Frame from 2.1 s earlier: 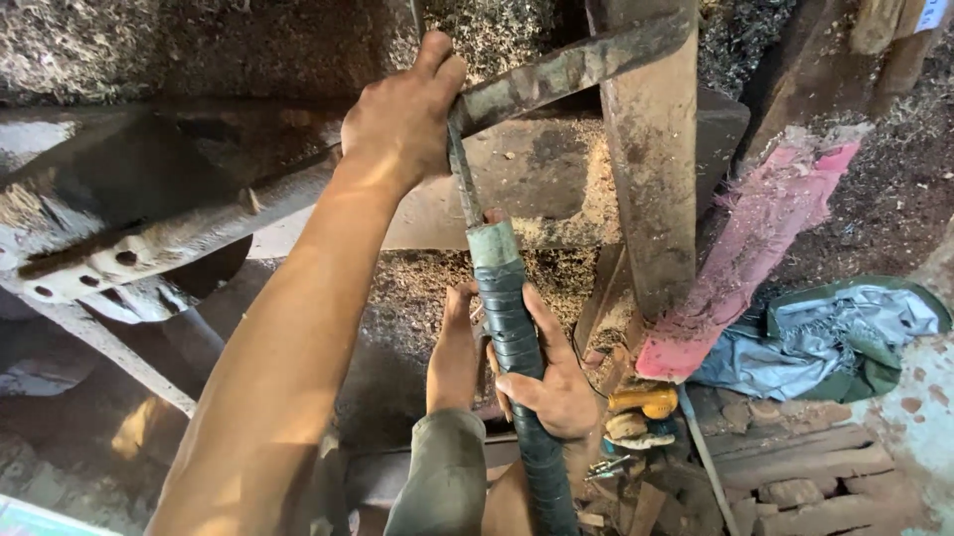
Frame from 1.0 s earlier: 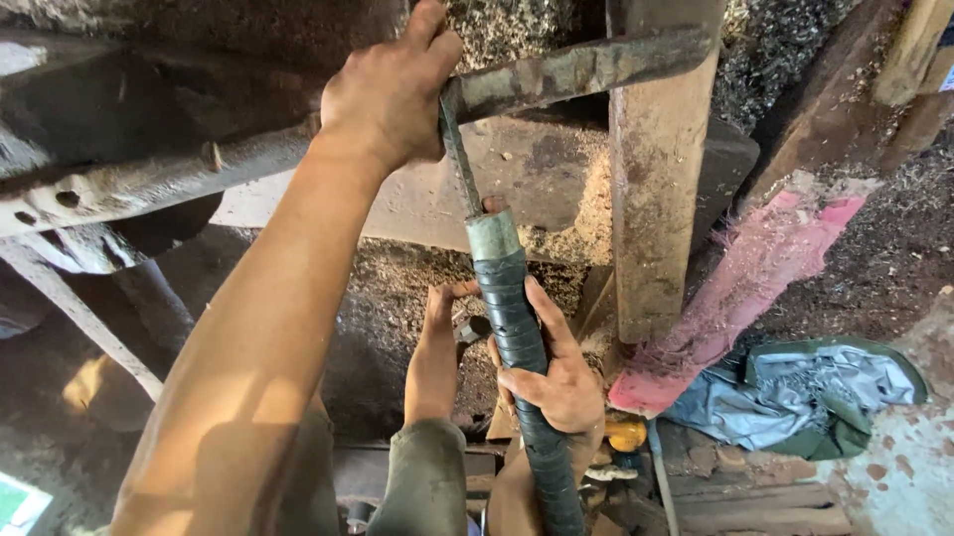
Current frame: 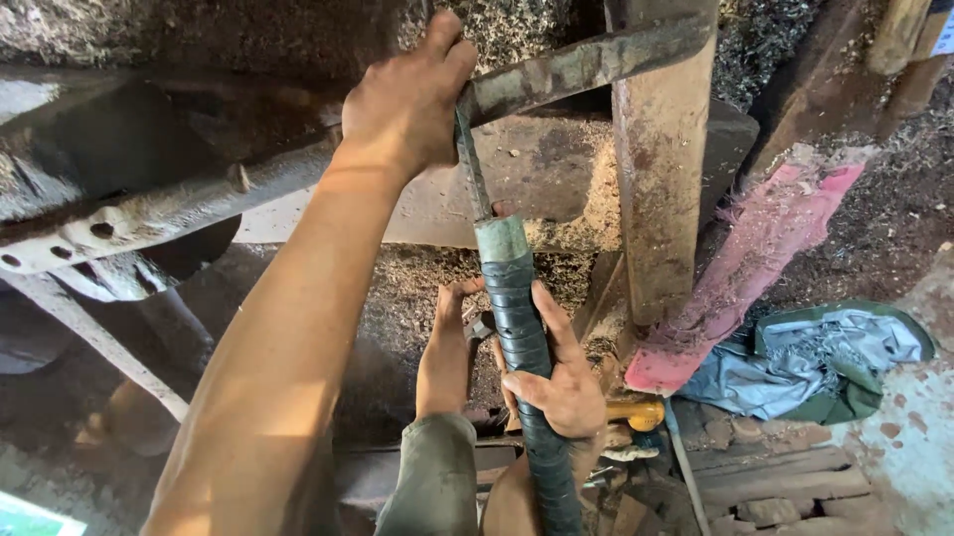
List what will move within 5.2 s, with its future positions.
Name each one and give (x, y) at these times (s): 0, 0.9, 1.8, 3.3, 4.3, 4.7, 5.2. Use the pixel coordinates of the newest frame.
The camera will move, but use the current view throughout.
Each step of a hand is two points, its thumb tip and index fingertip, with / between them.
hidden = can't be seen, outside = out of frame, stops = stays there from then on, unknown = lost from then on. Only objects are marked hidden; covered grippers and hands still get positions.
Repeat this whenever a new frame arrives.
long turning chisel with black taped handle: (513, 302) (472, 297) (494, 294) (508, 291) (445, 294) (425, 294) (401, 292)
left hand: (433, 141)/(466, 62) (415, 106)/(457, 46) (423, 114)/(454, 47) (423, 139)/(451, 54) (391, 99)/(438, 46) (381, 115)/(434, 40) (363, 128)/(420, 33)
right hand: (508, 381)/(540, 287) (460, 379)/(501, 281) (488, 379)/(522, 283) (505, 372)/(533, 275) (425, 378)/(475, 283) (403, 376)/(455, 287) (376, 371)/(430, 282)

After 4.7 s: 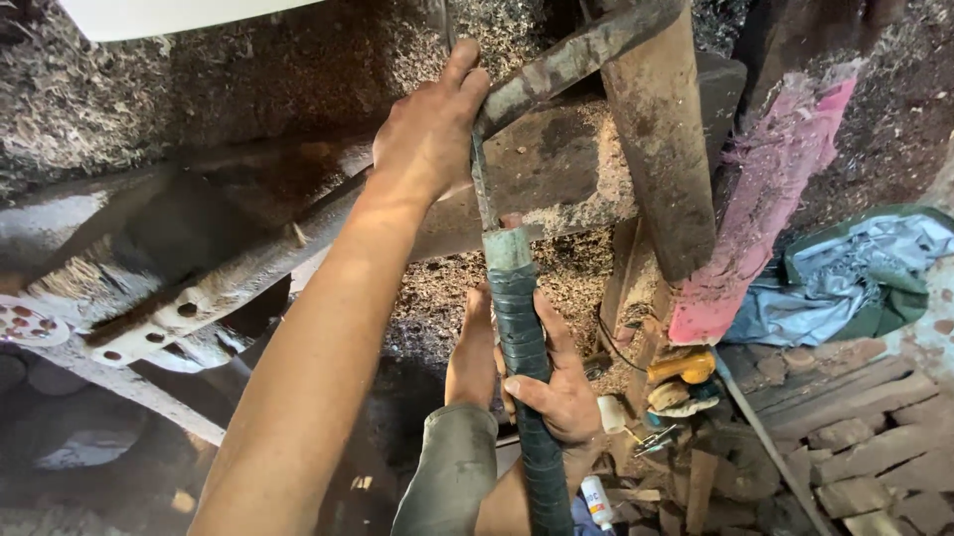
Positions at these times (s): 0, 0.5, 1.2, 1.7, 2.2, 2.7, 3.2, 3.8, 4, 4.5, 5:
long turning chisel with black taped handle: (516, 310) (495, 311) (518, 306) (532, 301) (543, 298) (558, 288) (569, 283) (568, 301) (553, 320) (507, 315) (501, 304)
left hand: (444, 154)/(486, 79) (431, 169)/(474, 76) (438, 152)/(472, 75) (446, 149)/(469, 81) (449, 158)/(469, 78) (448, 160)/(462, 81) (453, 160)/(464, 84) (425, 159)/(457, 70) (413, 143)/(455, 76) (389, 109)/(424, 43) (397, 103)/(420, 56)
right hand: (512, 387)/(538, 297) (488, 387)/(516, 297) (522, 386)/(539, 294) (541, 383)/(554, 290) (553, 376)/(565, 283) (571, 363)/(578, 269) (586, 356)/(588, 263) (583, 373)/(590, 266) (556, 398)/(578, 281) (500, 397)/(534, 284) (495, 386)/(526, 282)

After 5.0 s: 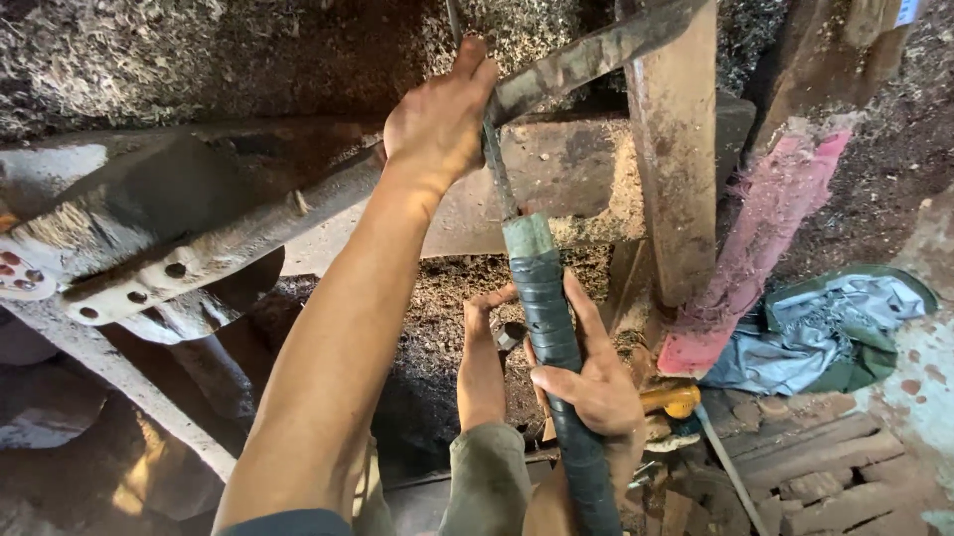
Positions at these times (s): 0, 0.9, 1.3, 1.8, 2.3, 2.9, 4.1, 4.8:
long turning chisel with black taped handle: (544, 299) (580, 283) (583, 282) (573, 280) (556, 279) (559, 278) (587, 270) (566, 279)
left hand: (456, 100)/(482, 58) (467, 120)/(493, 59) (474, 135)/(495, 65) (471, 124)/(493, 56) (468, 90)/(498, 42) (464, 118)/(496, 41) (471, 129)/(496, 58) (473, 121)/(499, 55)
right hand: (538, 379)/(568, 280) (583, 363)/(603, 262) (589, 357)/(605, 259) (576, 359)/(595, 262) (555, 358)/(579, 262) (564, 355)/(583, 260) (595, 348)/(605, 254) (569, 358)/(588, 264)

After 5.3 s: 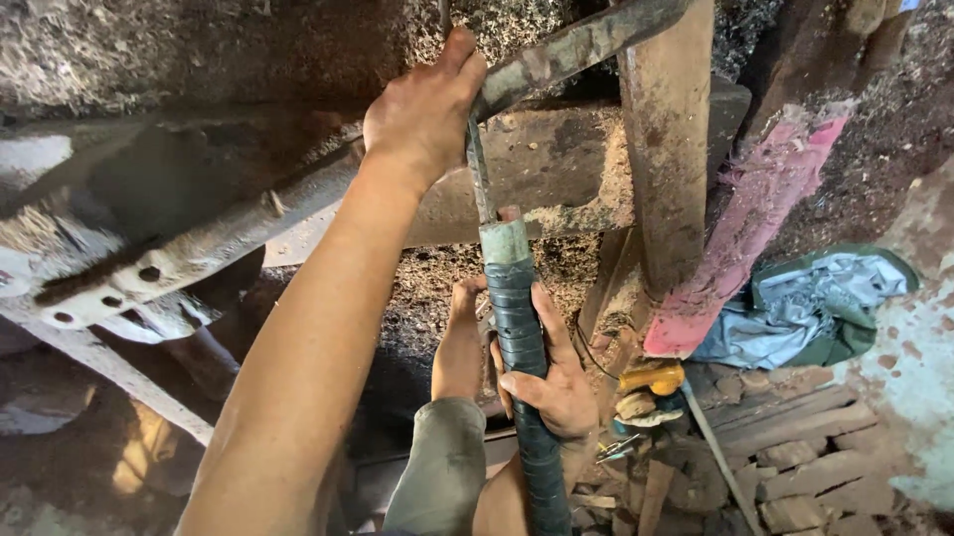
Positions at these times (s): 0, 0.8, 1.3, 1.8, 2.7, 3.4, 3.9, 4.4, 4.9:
long turning chisel with black taped handle: (514, 304) (531, 300) (558, 283) (563, 283) (547, 350) (523, 308) (525, 289) (548, 279) (550, 276)
long metal tool rest bar with holes: (355, 168) (355, 168) (355, 168) (355, 168) (329, 137) stops
left hand: (441, 115)/(476, 51) (436, 97)/(467, 45) (446, 118)/(474, 37) (447, 131)/(467, 51) (322, 171)/(294, 146) (386, 100)/(468, 22) (420, 74)/(447, 33) (422, 71)/(446, 34) (421, 85)/(445, 38)
right hand: (507, 383)/(536, 289) (529, 383)/(553, 285) (564, 363)/(580, 267) (573, 359)/(582, 263) (549, 442)/(571, 329) (510, 403)/(552, 285) (520, 385)/(551, 272) (554, 369)/(570, 261) (559, 365)/(575, 259)

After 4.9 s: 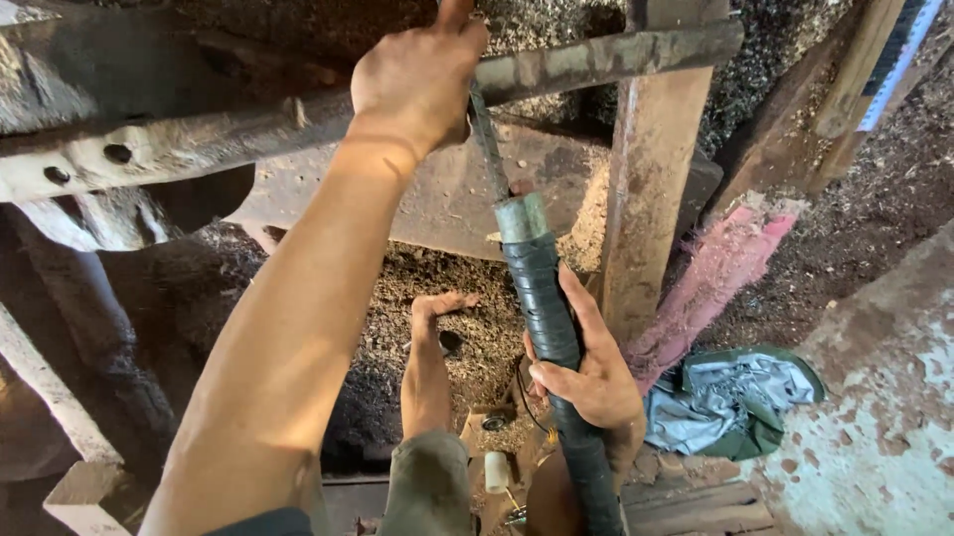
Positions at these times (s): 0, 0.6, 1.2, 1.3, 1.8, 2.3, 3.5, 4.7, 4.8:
long turning chisel with black taped handle: (538, 284) (520, 278) (522, 280) (528, 279) (575, 288) (550, 280) (545, 269) (526, 268) (520, 268)
left hand: (441, 78)/(472, 40) (436, 81)/(471, 41) (442, 63)/(471, 32) (437, 70)/(473, 33) (454, 65)/(487, 26) (464, 52)/outside (450, 39)/(474, 5) (442, 31)/(466, 7) (440, 34)/(464, 7)
right hand: (536, 374)/(563, 271) (508, 367)/(546, 267) (517, 371)/(552, 272) (522, 368)/(555, 269) (564, 401)/(598, 287) (532, 376)/(569, 272) (536, 366)/(567, 266) (508, 367)/(547, 265) (507, 365)/(546, 263)

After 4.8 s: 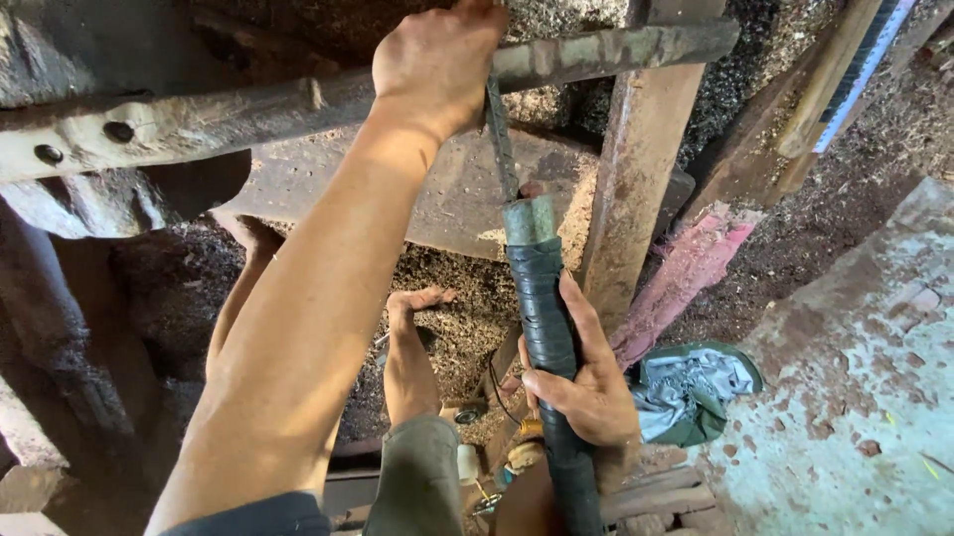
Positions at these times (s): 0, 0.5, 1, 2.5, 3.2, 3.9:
long turning chisel with black taped handle: (540, 286) (540, 286) (549, 274) (550, 273) (552, 275) (569, 269)
left hand: (464, 52)/(488, 28) (464, 55)/(495, 19) (458, 72)/(491, 7) (450, 79)/outside (457, 90)/outside (440, 60)/outside
right hand: (530, 383)/(563, 281) (527, 376)/(561, 281) (537, 374)/(568, 274) (539, 369)/(570, 275) (540, 368)/(570, 274) (564, 367)/(586, 270)

